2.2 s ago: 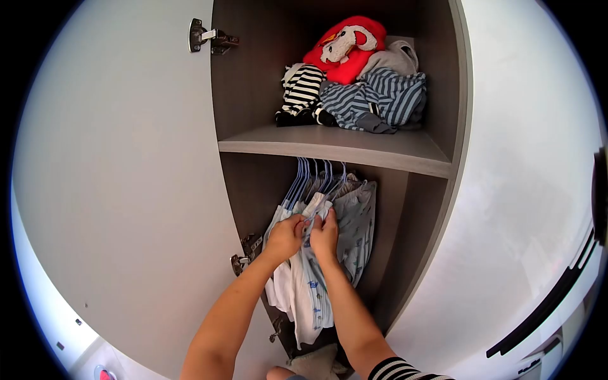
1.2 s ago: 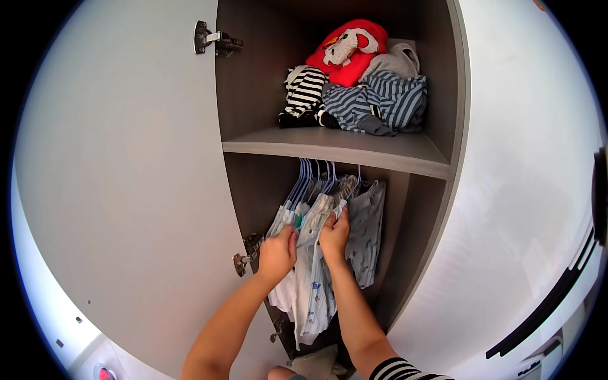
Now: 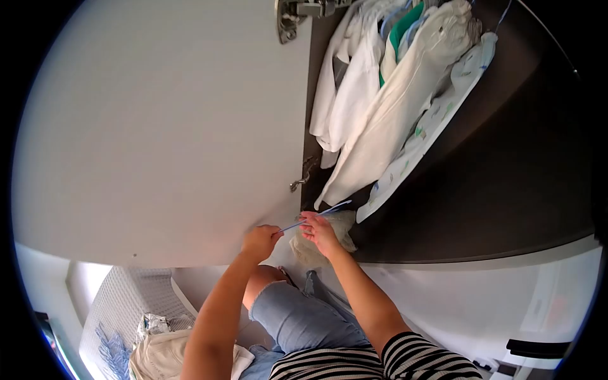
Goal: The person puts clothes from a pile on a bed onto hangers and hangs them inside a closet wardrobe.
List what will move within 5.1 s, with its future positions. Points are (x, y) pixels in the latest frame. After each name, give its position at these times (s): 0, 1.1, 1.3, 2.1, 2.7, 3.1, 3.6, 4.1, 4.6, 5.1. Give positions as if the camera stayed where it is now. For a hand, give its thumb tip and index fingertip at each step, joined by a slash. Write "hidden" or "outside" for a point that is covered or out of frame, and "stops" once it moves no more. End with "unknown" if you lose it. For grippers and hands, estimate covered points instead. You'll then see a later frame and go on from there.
cream knit top: (321, 241) (321, 241) (314, 232) outside outside outside outside outside outside outside
blue wire hanger: (306, 220) (301, 235) (297, 234) outside outside outside outside outside outside outside
left hand: (281, 233)/(278, 235) (279, 250)/(279, 252) (274, 252)/(275, 254) outside outside outside outside outside outside outside
right hand: (307, 215)/(302, 214) (323, 239)/(325, 234) (321, 236)/(324, 232) outside outside outside outside outside outside outside

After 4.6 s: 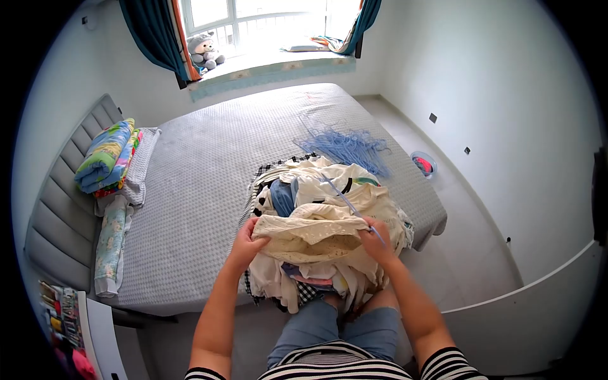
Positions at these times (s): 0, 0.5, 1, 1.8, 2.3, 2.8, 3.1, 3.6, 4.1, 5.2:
cream knit top: (310, 237) (306, 243) (330, 241) (317, 244) (297, 256) (199, 295) (193, 298) (204, 299) (153, 314) (203, 268)
blue wire hanger: (351, 207) (344, 216) (341, 240) (313, 210) (260, 219) (147, 250) (168, 257) (162, 261) (106, 287) (193, 224)
left hand: (269, 233)/(267, 221) (265, 220)/(276, 221) (314, 228)/(313, 221) (261, 225)/(257, 228) (206, 250)/(206, 257) (128, 290)/(129, 299) (142, 298)/(142, 302) (142, 295)/(145, 301) (96, 326)/(97, 318) (191, 268)/(180, 258)
right hand: (356, 226)/(354, 224) (344, 233)/(345, 221) (343, 242)/(339, 238) (351, 269)/(348, 259) (355, 239)/(361, 235) (236, 249)/(242, 239) (236, 250)/(240, 241) (217, 254)/(220, 250) (139, 290)/(151, 287) (232, 227)/(233, 213)

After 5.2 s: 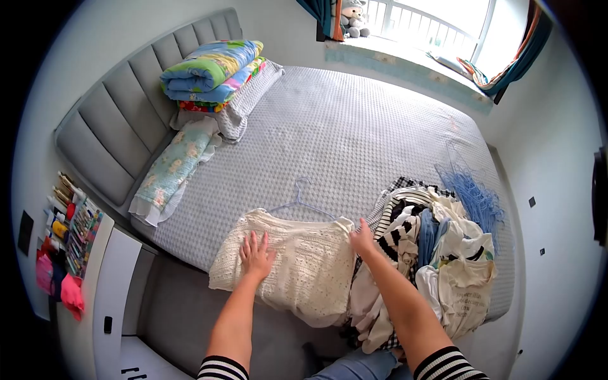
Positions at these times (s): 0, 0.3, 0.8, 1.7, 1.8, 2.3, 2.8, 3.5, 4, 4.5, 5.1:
beige T-shirt with text: (467, 294) (467, 294) (467, 294) (467, 294) (467, 294) (467, 294) (475, 313) (474, 321) (450, 341) (445, 342) (450, 346)
blue wire hanger: hidden hidden hidden hidden hidden (505, 271) (513, 300) (478, 329) (477, 336) (463, 329) (484, 348)
left hand: (275, 252)/(266, 234) (315, 268)/(310, 247) (479, 282)/(494, 261) (474, 275)/(478, 256) (473, 276)/(478, 257) (472, 279)/(477, 255) (468, 295)/(474, 285) (453, 325)/(453, 326) (444, 323)/(435, 323) (451, 336)/(455, 328) (425, 307)/(438, 309)
right hand: (348, 232)/(357, 217) (339, 273)/(337, 256) (488, 279)/(495, 270) (485, 255)/(487, 249) (486, 265)/(489, 260) (510, 278)/(507, 279) (516, 307)/(515, 300) (471, 331)/(482, 313) (468, 344)/(474, 342) (452, 347)/(454, 341) (484, 348)/(486, 347)

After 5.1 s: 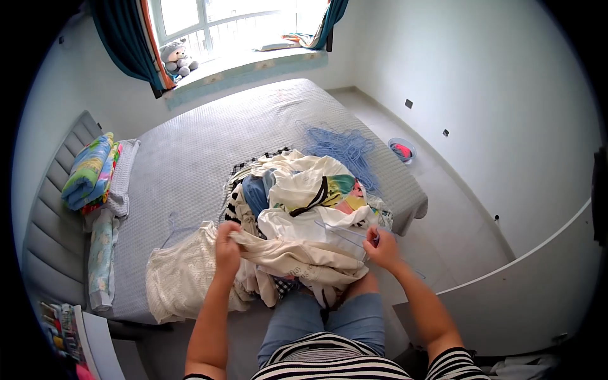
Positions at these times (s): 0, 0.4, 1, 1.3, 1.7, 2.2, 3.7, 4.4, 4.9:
beige T-shirt with text: (299, 258) (292, 262) (286, 278) (279, 278) (286, 277) (286, 278) (245, 277) (192, 275) (186, 275)
blue wire hanger: (366, 242) (330, 245) (317, 252) (310, 251) (313, 236) (298, 207) (207, 224) (175, 231) (173, 231)
white T-shirt with NY logo: (313, 231) (313, 231) (313, 231) (313, 231) (313, 231) (313, 231) (313, 231) (313, 231) (258, 228)
left hand: (234, 238)/(241, 233) (265, 236)/(272, 233) (248, 220)/(249, 221) (243, 223)/(241, 224) (274, 235)/(259, 235) (273, 225)/(266, 227) (165, 286)/(177, 277) (158, 265)/(143, 264) (245, 256)/(232, 236)
right hand: (364, 242)/(369, 240) (303, 249)/(304, 246) (336, 238)/(331, 238) (324, 239)/(320, 239) (311, 222)/(314, 226) (277, 262)/(282, 249) (257, 215)/(268, 217) (200, 226)/(202, 216) (267, 242)/(260, 235)

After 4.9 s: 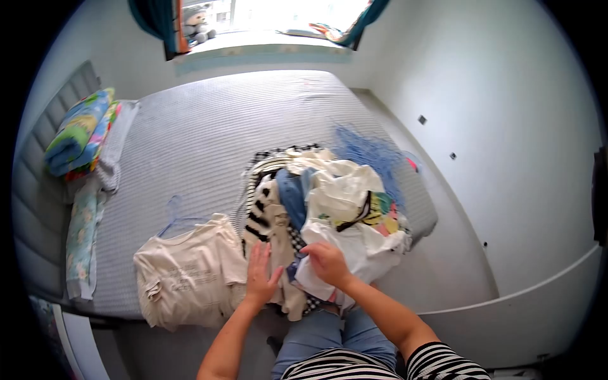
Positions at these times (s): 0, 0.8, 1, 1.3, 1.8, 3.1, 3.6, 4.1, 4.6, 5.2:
white T-shirt with NY logo: (356, 256) (388, 262) (404, 234) (377, 235) (369, 234) (353, 271) (358, 273) (361, 279) (361, 279) (382, 286)
blue wire hanger: hidden hidden hidden hidden (393, 185) (363, 235) (377, 266) (399, 254) (411, 276) (412, 264)
left hand: (282, 268)/(268, 244) (349, 253)/(350, 235) (354, 213)/(359, 202) (337, 213)/(342, 201) (337, 214)/(343, 199) (317, 281)/(318, 281) (341, 271)/(340, 266) (348, 266)/(348, 263) (341, 241)/(344, 241) (391, 270)/(392, 258)
right hand: (313, 256)/(306, 248) (406, 228)/(401, 225) (424, 202)/(420, 199) (393, 201)/(396, 193) (386, 195)/(389, 195) (376, 262)/(368, 254) (366, 273)/(372, 268) (398, 268)/(400, 269) (423, 272)/(419, 271) (413, 256)/(409, 260)

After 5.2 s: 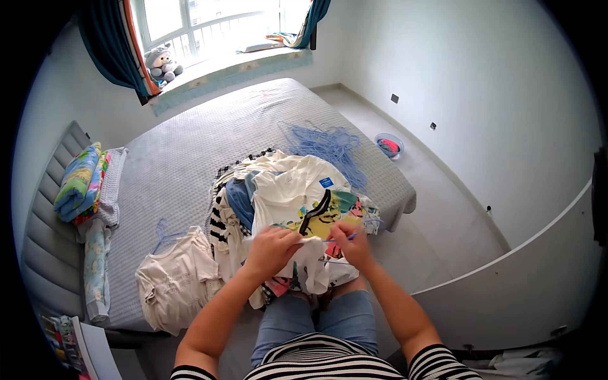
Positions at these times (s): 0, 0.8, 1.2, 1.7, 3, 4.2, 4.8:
white T-shirt with NY logo: (313, 266) (306, 260) (308, 258) (273, 262) (171, 285) stops
blue wire hanger: (328, 239) (297, 227) (289, 225) (252, 230) (156, 238) (165, 231) (165, 231)
left hand: (301, 247)/(299, 235) (272, 242)/(271, 244) (264, 242)/(263, 247) (229, 255)/(234, 259) (160, 280)/(147, 267) (310, 211)/(303, 193) (307, 209)/(299, 192)
right hand: (329, 231)/(328, 236) (352, 252)/(355, 243) (350, 234)/(351, 220) (302, 230)/(304, 222) (178, 238)/(181, 239) (338, 200)/(343, 190) (350, 183)/(351, 181)

